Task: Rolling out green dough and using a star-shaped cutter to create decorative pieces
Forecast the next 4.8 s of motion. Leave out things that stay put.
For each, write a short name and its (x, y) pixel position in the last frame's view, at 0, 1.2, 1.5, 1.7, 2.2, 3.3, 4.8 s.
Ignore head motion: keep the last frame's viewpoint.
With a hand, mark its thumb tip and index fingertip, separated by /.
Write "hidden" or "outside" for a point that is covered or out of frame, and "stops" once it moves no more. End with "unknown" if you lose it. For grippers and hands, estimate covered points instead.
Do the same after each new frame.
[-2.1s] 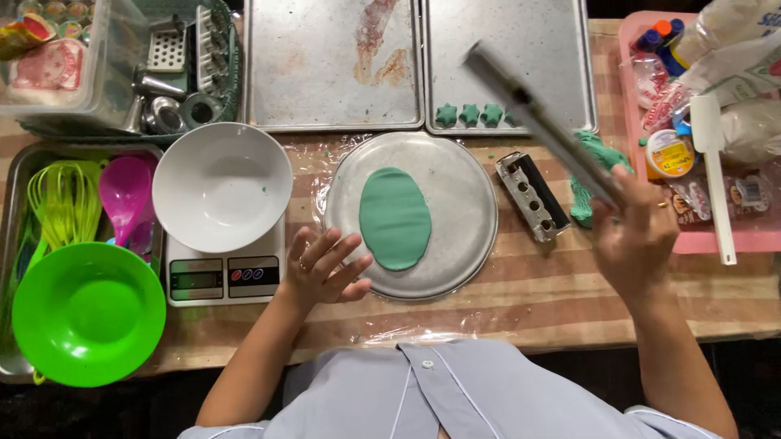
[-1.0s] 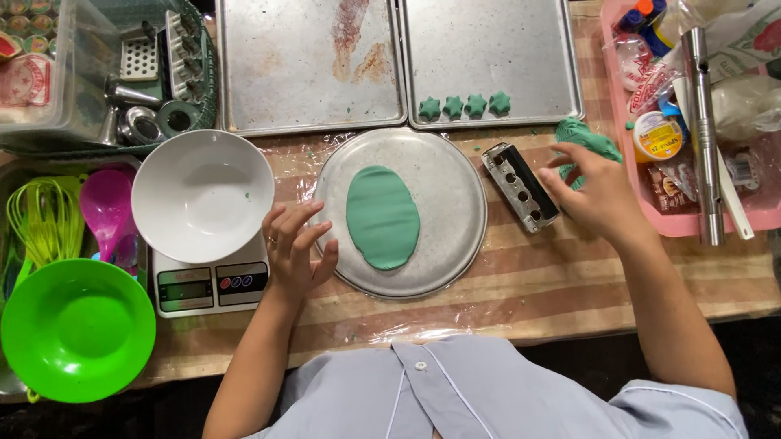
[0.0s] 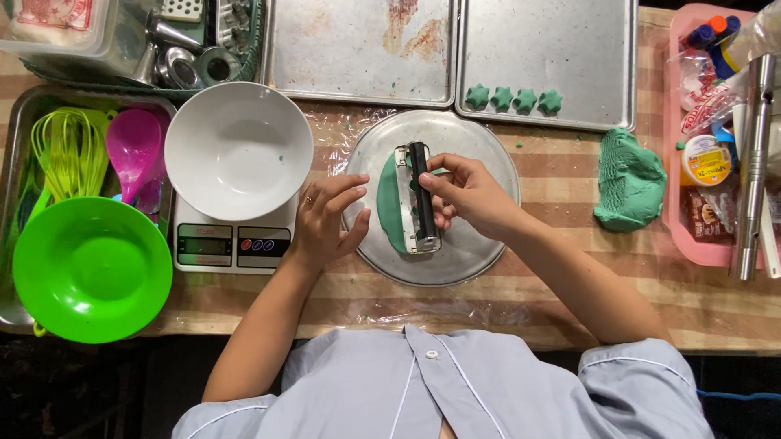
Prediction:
left hand: (369, 212)/(367, 191) (375, 214)/(366, 197) (469, 278)/(445, 274) (485, 255)/(458, 250) (478, 249)/(452, 244) (473, 244)/(447, 248) (484, 246)/(453, 243)
right hand: (423, 179)/(418, 177) (440, 119)/(431, 118) (361, 113)/(357, 113) (357, 131)/(362, 136) (355, 145)/(362, 146) (344, 153)/(359, 151) (346, 151)/(362, 158)

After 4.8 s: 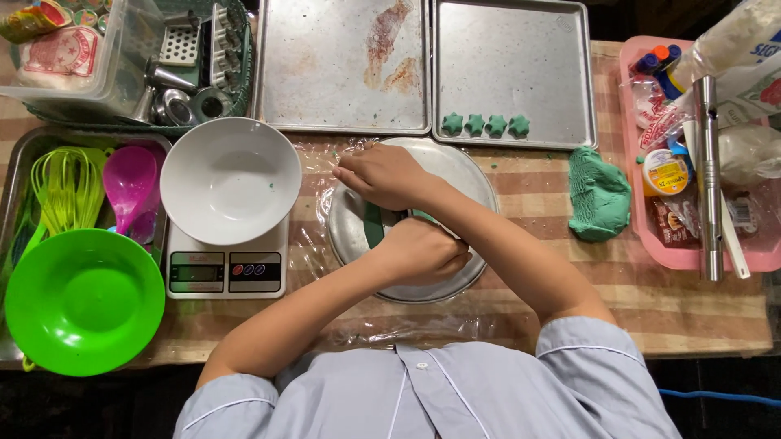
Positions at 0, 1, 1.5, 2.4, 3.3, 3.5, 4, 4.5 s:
metal star cutter with black handle: (399, 216) (407, 233) (402, 220) (400, 221) (409, 223) stops
flattened green dough sheet: (379, 223) (379, 223) (404, 213) (392, 212) (390, 214) (409, 213) (392, 211) (405, 209)
left hand: (468, 257)/(439, 257) (333, 254)/(347, 238) (364, 263)/(356, 220) (355, 268)/(357, 221) stops
right hand: (337, 173)/(352, 179) (371, 211)/(380, 218) (362, 241)/(391, 233) (364, 238)/(390, 234) (386, 237)/(407, 233) (360, 238)/(386, 235) (385, 235)/(408, 233) (379, 234)/(402, 232)

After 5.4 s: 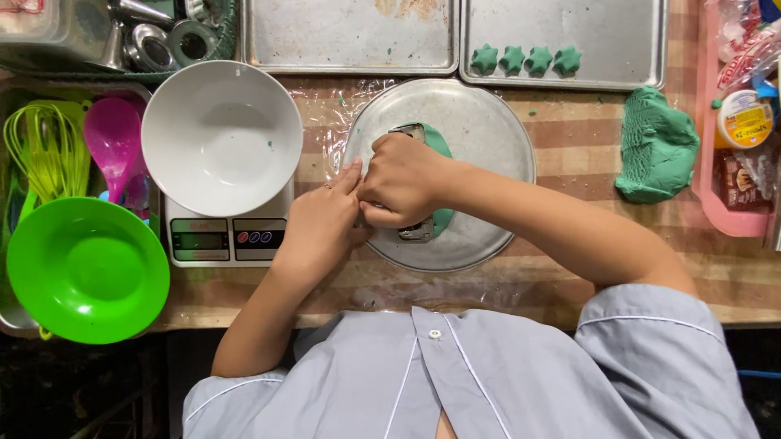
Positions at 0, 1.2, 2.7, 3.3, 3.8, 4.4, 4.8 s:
flattened green dough sheet: (427, 180) (392, 189) (405, 187) (410, 185) (403, 189) (411, 190) (422, 189)
right hand: (360, 203)/(392, 198) (377, 194)/(412, 194) (379, 204)/(409, 200) (386, 210)/(409, 204) (385, 210)/(409, 203) (381, 211)/(405, 204) (375, 212)/(398, 204)

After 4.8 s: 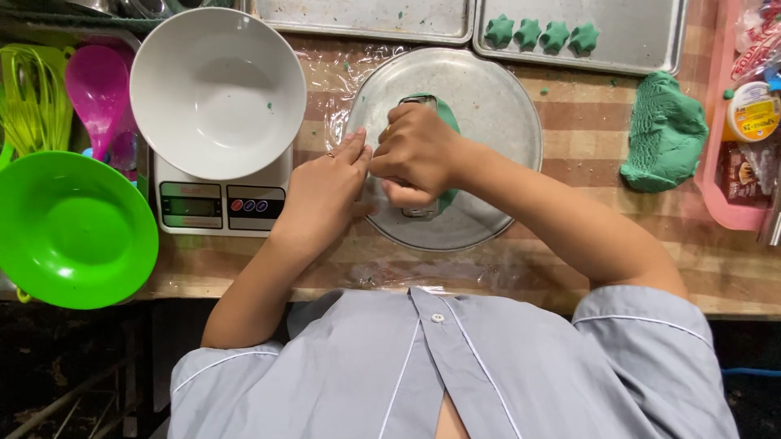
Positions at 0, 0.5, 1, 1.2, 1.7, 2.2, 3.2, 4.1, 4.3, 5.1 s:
metal star cutter with black handle: (419, 156) (422, 156) (420, 164) (420, 164) (418, 174) (418, 171) (421, 168) (422, 170) (422, 168) (421, 148)
flattened green dough sheet: (433, 155) (426, 152) (444, 186) stops
jagged green dough scrap: hidden hidden hidden hidden hidden hidden (394, 167) (205, 87) (263, 112) (189, 113)
left hand: (366, 212)/(365, 151) (377, 186)/(370, 146) (382, 145)/(385, 120) (387, 141)/(385, 110) (388, 148)/(374, 123) (383, 141)/(371, 132) (383, 151)/(364, 147) (208, 105)/(194, 98) (263, 108)/(234, 81) (459, 207)/(453, 175)
right hand: (377, 183)/(400, 176) (393, 181)/(411, 174) (411, 152)/(397, 161) (490, 45)/(481, 47) (368, 95)/(360, 78) (373, 96)/(363, 94) (362, 110)/(366, 95) (362, 110)/(363, 96) (362, 103)/(360, 88) (418, 74)/(386, 74)

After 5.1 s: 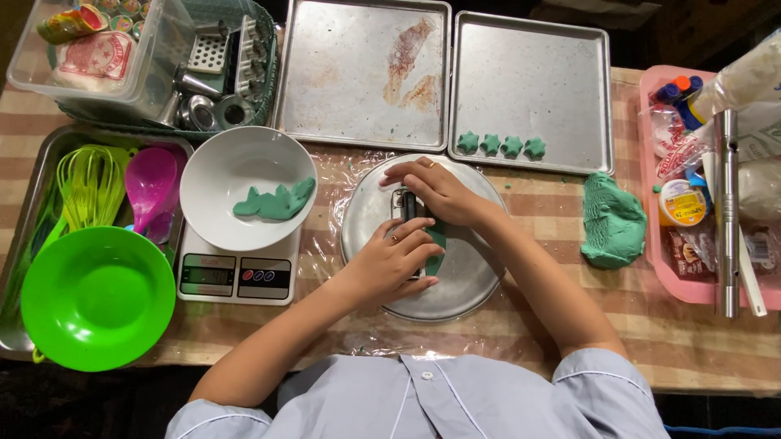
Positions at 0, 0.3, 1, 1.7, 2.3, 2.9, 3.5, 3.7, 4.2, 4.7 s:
flattened green dough sheet: (436, 241) (436, 241) (432, 239) (438, 243) (443, 244) (468, 272) (341, 238) (267, 187) (250, 176) (250, 176)
left hand: (442, 279)/(437, 252) (441, 277)/(437, 253) (440, 276)/(438, 252) (443, 281)/(440, 257) (439, 283)/(437, 257) (439, 308)/(438, 248) (364, 250)/(359, 210) (290, 181)/(258, 161) (229, 191)/(229, 150) (376, 226)/(387, 216)
right hand: (407, 175)/(384, 175) (405, 179)/(386, 189) (428, 223)/(423, 200) (437, 233)/(443, 223) (454, 255)/(457, 241) (483, 287)/(482, 275) (363, 288)/(356, 225) (411, 249)/(421, 174) (439, 234)/(435, 197) (427, 255)/(415, 238)

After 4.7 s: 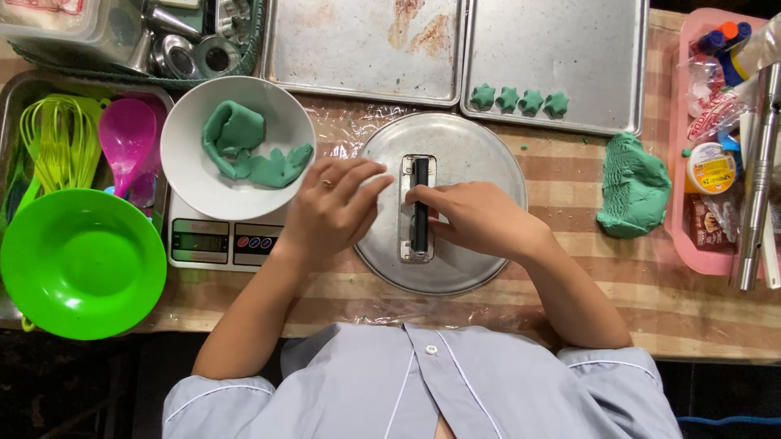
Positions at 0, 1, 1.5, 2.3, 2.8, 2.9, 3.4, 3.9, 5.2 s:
metal star cutter with black handle: (417, 207) (417, 208) (418, 211) (475, 188) (465, 195) (460, 199) (457, 211) (479, 182) (486, 188)
green dough star: hidden hidden hidden (468, 205) (466, 209) (464, 209) (455, 211) (447, 213) (447, 213)
left hand: (378, 191)/(391, 180) (386, 214)/(386, 179) (391, 227)/(384, 178) (389, 228)/(385, 179) (440, 250)/(454, 230) (446, 258)/(461, 235) (446, 257)/(459, 233) (435, 244)/(451, 229) (422, 228)/(418, 220)
right hand: (433, 221)/(419, 203) (408, 185)/(438, 216) (408, 189)/(441, 217) (486, 143)/(510, 190) (464, 171)/(490, 203) (449, 182)/(481, 212) (435, 204)/(480, 221) (463, 178)/(505, 198) (453, 189)/(457, 159)

